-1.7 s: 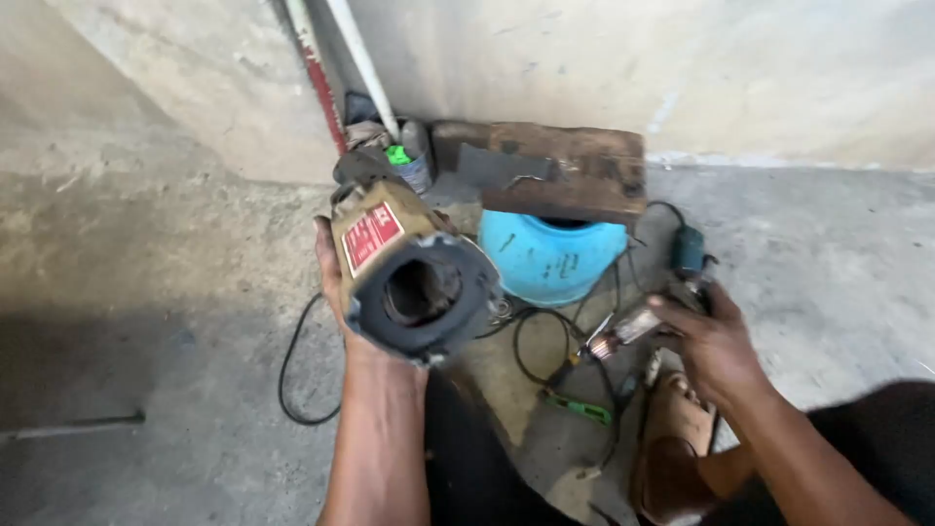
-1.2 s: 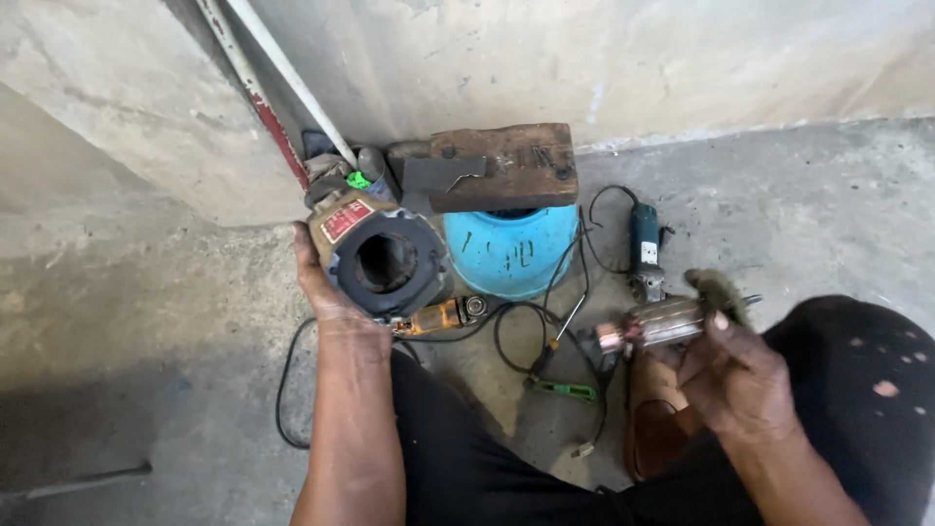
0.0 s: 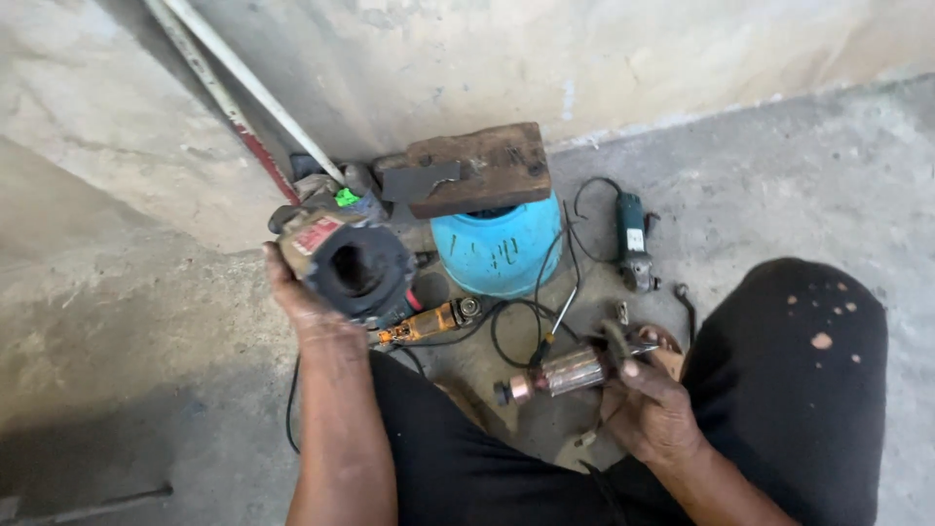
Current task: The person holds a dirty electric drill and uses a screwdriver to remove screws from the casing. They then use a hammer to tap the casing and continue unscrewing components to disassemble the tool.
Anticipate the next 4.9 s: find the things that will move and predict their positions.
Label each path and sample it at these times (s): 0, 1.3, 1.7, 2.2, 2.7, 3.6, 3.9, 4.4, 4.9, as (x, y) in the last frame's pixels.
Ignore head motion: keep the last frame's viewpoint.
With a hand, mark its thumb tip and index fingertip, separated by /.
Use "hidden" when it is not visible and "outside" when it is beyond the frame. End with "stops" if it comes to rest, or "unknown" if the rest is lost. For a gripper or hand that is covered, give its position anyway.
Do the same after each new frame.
beige power tool motor housing with black handle: (345, 259) (410, 246) (409, 244) (409, 244) (390, 250) (401, 256) (403, 255) (416, 253) (425, 250)
motor armature with fan and geared shaft: (573, 371) (461, 266) (443, 265) (438, 275) (468, 281) (484, 303) (478, 298) (480, 292) (490, 265)
left hand: (266, 248)/(305, 216) (332, 235)/(384, 206) (336, 236)/(386, 206) (333, 236)/(384, 207) (307, 240)/(355, 211) (311, 237)/(366, 207) (318, 238)/(366, 207) (331, 233)/(380, 206) (342, 237)/(401, 208)
right hand: (626, 367)/(601, 325) (477, 312)/(519, 230) (460, 307)/(502, 225) (440, 330)/(493, 242) (525, 318)/(531, 324) (501, 298)/(487, 338) (490, 292)/(477, 335) (479, 307)/(499, 301) (514, 264)/(523, 258)

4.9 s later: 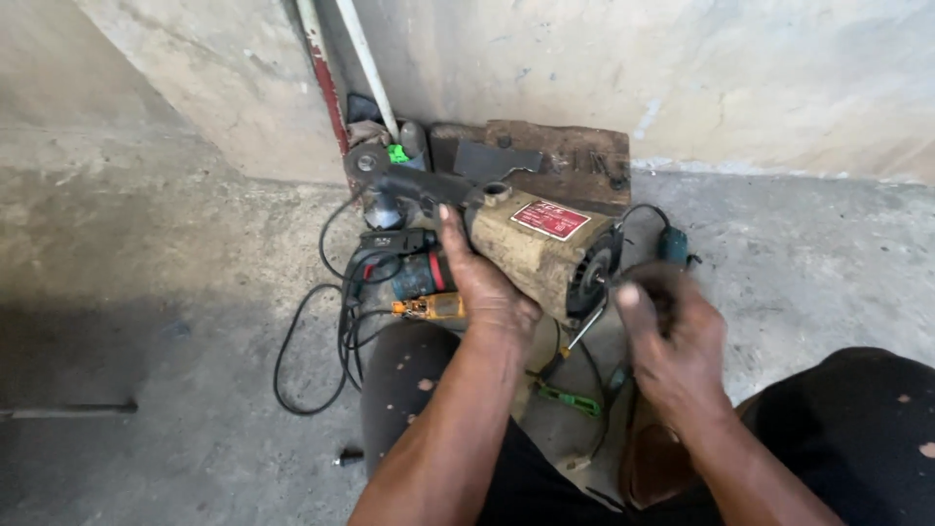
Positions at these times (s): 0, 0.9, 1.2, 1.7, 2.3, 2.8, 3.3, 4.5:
beige power tool motor housing with black handle: (523, 241) (704, 123) (619, 180) (621, 192) (666, 190) (645, 216) (429, 180) (451, 149)
motor armature with fan and geared shaft: (593, 278) outside (746, 0) (699, 48) (741, 72) (690, 108) (415, 51) (436, 26)
left hand: (446, 203)/(504, 188) (590, 215)/(522, 126) (585, 238)/(586, 143) (597, 238)/(597, 163) (629, 250)/(619, 173) (649, 238)/(620, 191) (428, 184)/(386, 149) (441, 126)/(472, 137)
right hand: (625, 285)/(626, 279) (851, 70)/outside (712, 81)/(723, 13) (833, 117)/outside (814, 109)/(777, 14) (696, 161)/(716, 60) (621, 128)/(613, 124) (564, 188)/(568, 167)

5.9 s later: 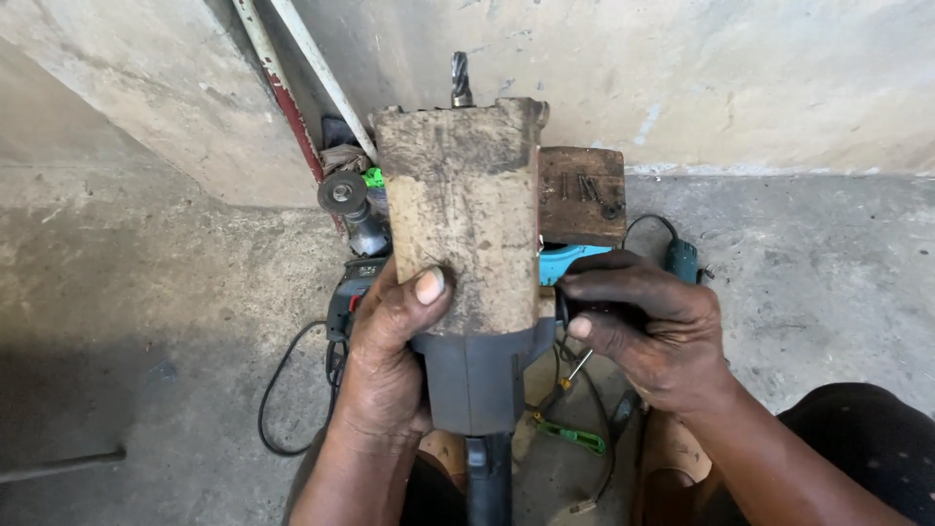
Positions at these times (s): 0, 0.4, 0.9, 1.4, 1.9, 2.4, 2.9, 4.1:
beige power tool motor housing with black handle: (467, 270) (486, 280) (497, 279) (498, 278) (506, 282) (498, 280) (513, 278) (501, 273)
motor armature with fan and geared shaft: (462, 88) (483, 95) (496, 97) (496, 104) (503, 105) (490, 99) (505, 97) (500, 100)
round black brush cap: (562, 305) (575, 313) (585, 312) (589, 317) (591, 315) (587, 312) (599, 305) (590, 314)
left hand: (435, 282)/(453, 228) (466, 302)/(463, 236) (477, 302)/(478, 233) (471, 299)/(488, 237) (482, 303)/(480, 231) (471, 298)/(483, 229) (487, 296)/(499, 227) (474, 292)/(493, 232)
right hand: (564, 323)/(571, 289) (580, 329)/(583, 305) (593, 330)/(598, 305) (597, 342)/(602, 310) (603, 337)/(605, 308) (602, 333)/(602, 304) (614, 315)/(610, 299) (598, 337)/(607, 302)

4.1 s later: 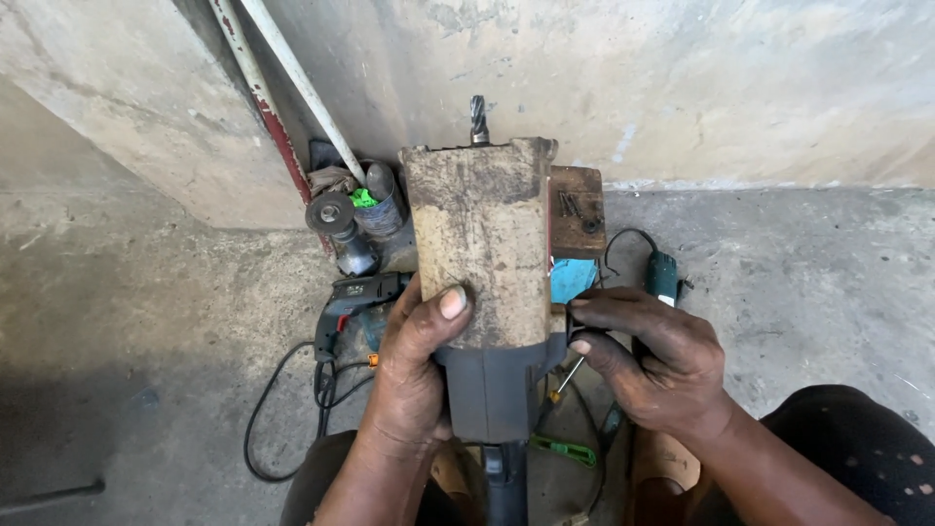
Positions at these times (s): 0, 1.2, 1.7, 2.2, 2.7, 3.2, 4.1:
beige power tool motor housing with black handle: (485, 285) (526, 311) (521, 309) (522, 313) (526, 311) (510, 306) (501, 303)
motor armature with fan and geared shaft: (479, 126) (542, 158) (534, 157) (534, 156) (540, 158) (515, 146) (501, 131)
round black brush cap: (570, 323) (596, 353) (589, 351) (595, 351) (595, 352) (591, 338) (590, 345)
left hand: (459, 304)/(476, 247) (506, 330)/(504, 258) (497, 328)/(490, 252) (501, 329)/(493, 252) (505, 331)/(492, 258) (488, 319)/(508, 256) (467, 324)/(486, 253)
right hand: (578, 344)/(585, 311) (602, 376)/(602, 344) (600, 361)/(609, 367) (601, 361)/(596, 338) (604, 368)/(608, 366) (600, 356)/(599, 327) (598, 366)/(606, 333)

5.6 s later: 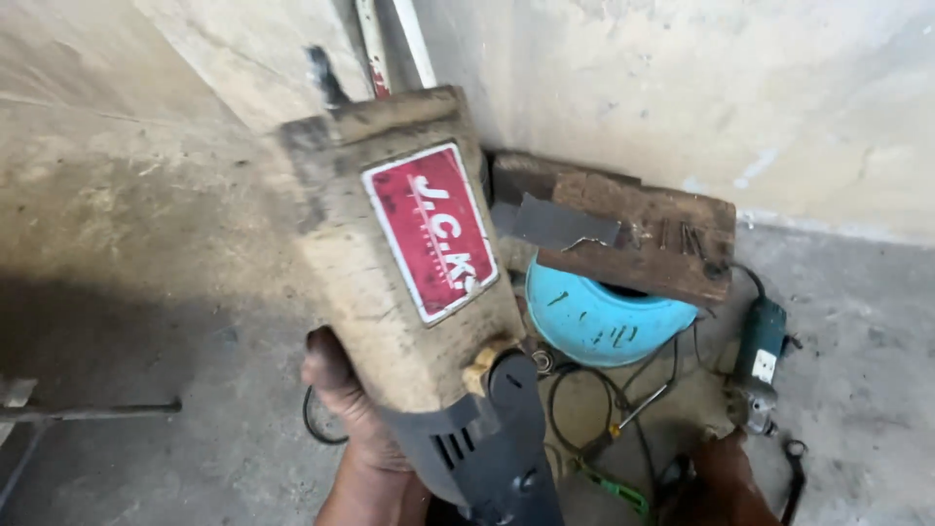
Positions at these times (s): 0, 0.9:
beige power tool motor housing with black handle: (424, 314) (586, 334)
motor armature with fan and geared shaft: (329, 83) (588, 75)
round black brush cap: (513, 381) (647, 380)
left hand: (316, 348)/(394, 250) (488, 313)/(603, 252)
right hand: (700, 432)/(739, 436) outside

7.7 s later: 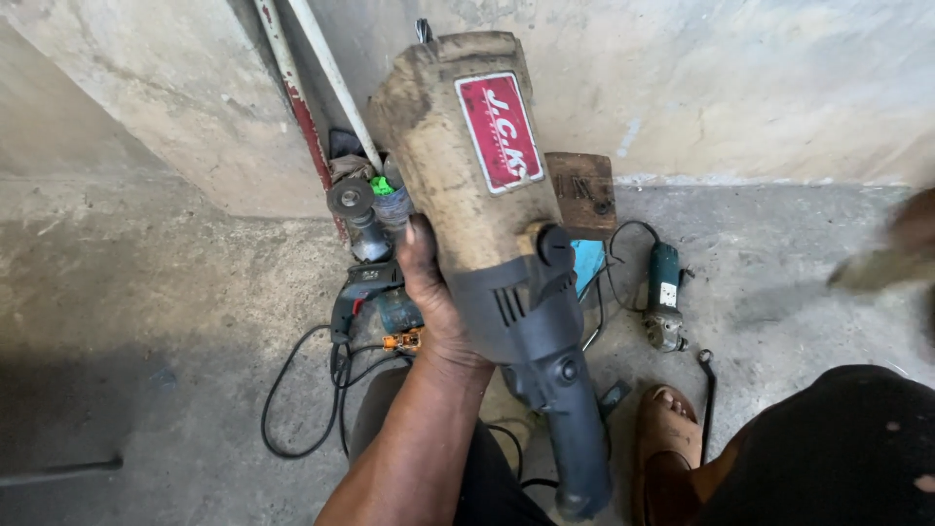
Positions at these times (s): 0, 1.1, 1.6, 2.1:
beige power tool motor housing with black handle: (489, 226) (521, 262) stops
motor armature with fan and geared shaft: (424, 32) (476, 52) (471, 52) (480, 54)
round black brush cap: (554, 244) (631, 293) hidden hidden
screwdriver with worn whitish handle: (874, 272) (672, 355) (693, 380) (675, 397)
left hand: (413, 227)/(481, 171) (438, 259)/(518, 197) (430, 266)/(499, 203) (437, 266)/(517, 207)
right hand: (789, 250)/(782, 196) (661, 314)/(636, 264) (636, 367)/(606, 318) (627, 376)/(596, 323)

